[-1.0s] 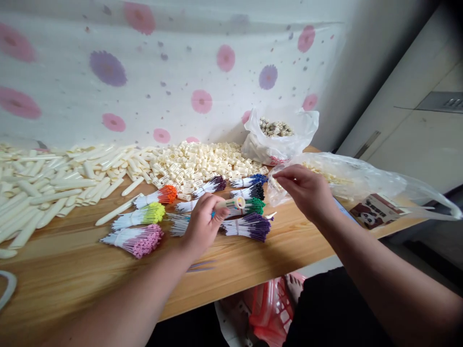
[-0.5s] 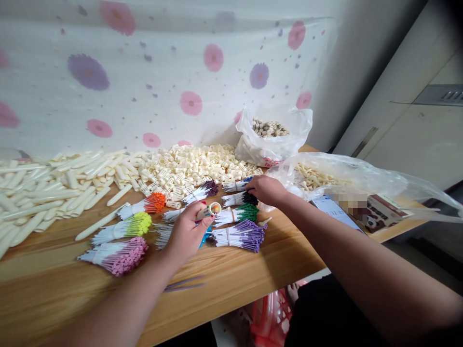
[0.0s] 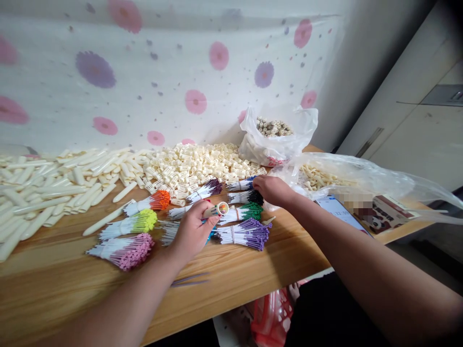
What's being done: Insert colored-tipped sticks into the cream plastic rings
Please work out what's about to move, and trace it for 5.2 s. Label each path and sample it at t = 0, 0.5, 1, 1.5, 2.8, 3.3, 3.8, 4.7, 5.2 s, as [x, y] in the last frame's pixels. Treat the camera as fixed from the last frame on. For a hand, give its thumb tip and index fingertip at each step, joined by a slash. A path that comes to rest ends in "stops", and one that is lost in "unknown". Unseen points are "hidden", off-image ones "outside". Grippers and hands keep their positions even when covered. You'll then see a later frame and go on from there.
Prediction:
cream slotted plastic pen barrel: [214, 210] [213, 209] [225, 209] [243, 189] [213, 216] [220, 224] [226, 218] [227, 214] [219, 199]
black-tipped stick: hidden hidden hidden [261, 190] [285, 212] [235, 241] [241, 222] hidden hidden
left hand: [218, 213]/[214, 219] [218, 212]/[216, 216] [219, 211]/[227, 205] [241, 196]/[237, 201] [226, 212]/[225, 216] [227, 218]/[230, 224] [232, 232]/[234, 213] [228, 221]/[228, 212] [214, 203]/[220, 207]
right hand: [257, 186]/[256, 190] [266, 188]/[263, 190] [263, 187]/[261, 190] [267, 185]/[264, 186] [312, 234]/[299, 223] [255, 254]/[243, 259] [256, 229]/[244, 227] [255, 222]/[246, 223] [260, 177]/[257, 179]

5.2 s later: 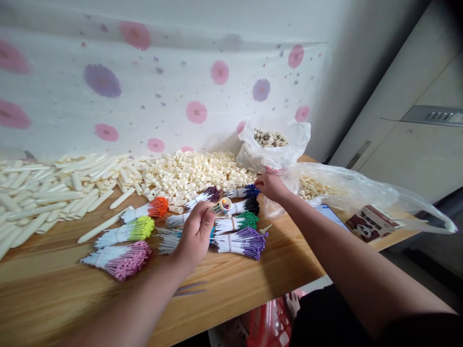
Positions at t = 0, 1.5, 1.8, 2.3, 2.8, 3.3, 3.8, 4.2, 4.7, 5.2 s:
cream slotted plastic pen barrel: [218, 207] [222, 207] [220, 207] [213, 207] [217, 222] [212, 227] [211, 225] [215, 227] [216, 227] [216, 219]
blue-tipped stick: hidden hidden hidden [252, 185] [235, 219] [235, 232] [234, 243] [233, 260] [227, 255] [232, 226]
left hand: [214, 212]/[219, 216] [216, 213]/[221, 212] [214, 212]/[219, 213] [218, 212]/[217, 214] [235, 229]/[232, 237] [238, 236]/[237, 242] [223, 221]/[226, 224] [222, 221]/[226, 225] [222, 221]/[225, 223] [217, 230]/[226, 208]
right hand: [258, 186]/[255, 188] [248, 192]/[247, 193] [249, 185]/[251, 187] [255, 180]/[257, 182] [241, 223]/[238, 218] [243, 233]/[240, 232] unknown

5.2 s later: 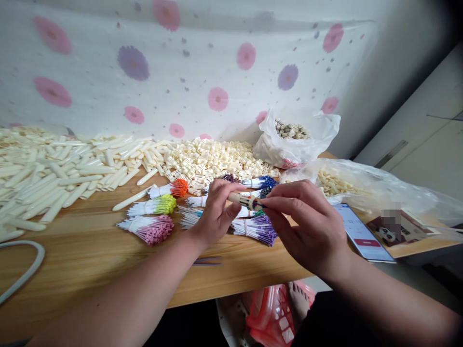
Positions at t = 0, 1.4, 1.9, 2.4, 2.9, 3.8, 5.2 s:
cream slotted plastic pen barrel: [239, 200] [238, 194] [239, 194] [243, 200] [241, 193] [243, 193] [222, 200]
left hand: [242, 208]/[248, 191] [239, 198]/[235, 191] [240, 198]/[239, 194] [243, 202]/[247, 203] [239, 199]/[239, 203] [238, 200]/[241, 206] [246, 203]/[248, 203]
right hand: [270, 209]/[262, 207] [264, 202]/[255, 205] [271, 202]/[261, 201] [266, 217]/[253, 206] [327, 171]/[323, 174] [307, 183]/[310, 184] [264, 194]/[262, 192]

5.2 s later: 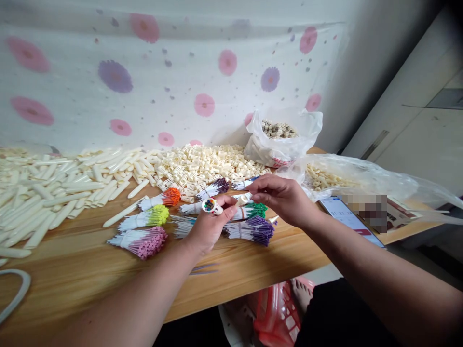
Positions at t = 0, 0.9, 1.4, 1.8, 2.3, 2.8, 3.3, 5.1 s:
cream slotted plastic pen barrel: [213, 206] [221, 211] [219, 210] [219, 212] [218, 212] [223, 215] [223, 210] [234, 206]
cream plastic plunger cap: [244, 199] [239, 200] [241, 212] [244, 209] [244, 211] [241, 204] [246, 216] [243, 187]
left hand: [237, 207]/[239, 206] [240, 208]/[235, 217] [240, 208]/[234, 217] [241, 210]/[235, 218] [241, 210]/[235, 219] [238, 207]/[233, 216] [228, 211]/[233, 213] [244, 208]/[240, 217]
right hand: [252, 197]/[250, 195] [247, 200]/[249, 206] [247, 202]/[249, 206] [250, 201]/[253, 208] [250, 203]/[251, 208] [243, 199]/[249, 206] [259, 222]/[257, 222] [243, 202]/[243, 184]

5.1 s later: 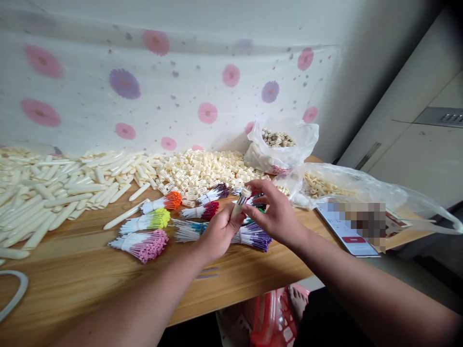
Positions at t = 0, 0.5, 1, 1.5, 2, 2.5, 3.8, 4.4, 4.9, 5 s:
cream slotted plastic pen barrel: [237, 211] [243, 216] [251, 219] [247, 215] [243, 213] [246, 216] [223, 214] [115, 211] [111, 200] [128, 194]
cream slotted plastic pen barrel: [123, 217] [123, 217] [123, 217] [123, 217] [123, 217] [123, 217] [123, 217] [123, 217] [123, 203] [137, 196]
cream plastic plunger cap: [246, 193] [252, 201] [261, 207] [257, 205] [252, 202] [254, 202] [234, 204] [130, 200] [123, 188] [138, 180]
left hand: [246, 213]/[242, 222] [250, 220]/[244, 230] [252, 222]/[255, 232] [250, 220]/[248, 231] [248, 218]/[248, 227] [247, 221]/[247, 232] [237, 230]/[225, 236] [126, 220]/[124, 215] [132, 206]/[128, 206] [144, 200]/[145, 201]
right hand: [246, 207]/[246, 190] [256, 202]/[252, 201] [267, 205]/[264, 204] [256, 212]/[257, 202] [249, 214]/[254, 198] [253, 215]/[256, 199] [284, 200]/[278, 192] [272, 240]/[262, 239] [270, 243]/[261, 241] [267, 244]/[258, 244]

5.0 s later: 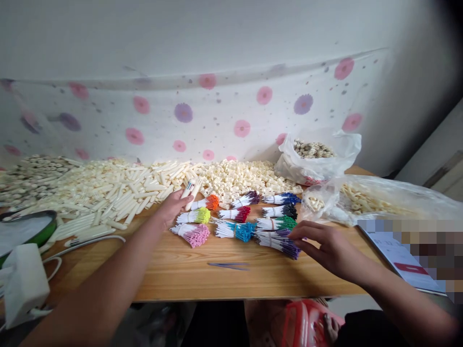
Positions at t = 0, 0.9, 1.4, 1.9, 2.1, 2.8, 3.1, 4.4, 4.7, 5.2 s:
cream slotted plastic pen barrel: [186, 192] [294, 229] hidden hidden hidden hidden hidden hidden hidden hidden
cream slotted plastic pen barrel: [194, 194] [291, 235] [269, 202] [252, 190] [249, 191] [270, 211] [228, 191] [214, 201] [212, 199] [211, 204]
cream plastic plunger cap: [192, 182] [322, 223] hidden hidden hidden hidden hidden hidden hidden hidden
small cream plastic ring: hidden hidden hidden hidden hidden [279, 204] [236, 183] [223, 197] [217, 196] [216, 205]
orange-tipped stick: hidden hidden hidden hidden hidden hidden hidden [228, 203] [227, 205] [247, 197]
left hand: [197, 198]/[195, 199] [291, 241]/[291, 235] [264, 210]/[265, 219] [257, 202]/[258, 203] [252, 199]/[256, 206] [272, 215]/[274, 227] [236, 200]/[233, 201] [226, 211]/[225, 214] [228, 207]/[225, 217] [225, 207]/[222, 211]
right hand: [298, 246]/[289, 244] [323, 227]/[312, 217] [309, 147]/[313, 146] [267, 184]/[266, 181] [264, 191]/[263, 187] [274, 211]/[267, 204] [244, 192]/[242, 191] [231, 208]/[229, 205] [231, 206]/[229, 204] [258, 200]/[256, 198]

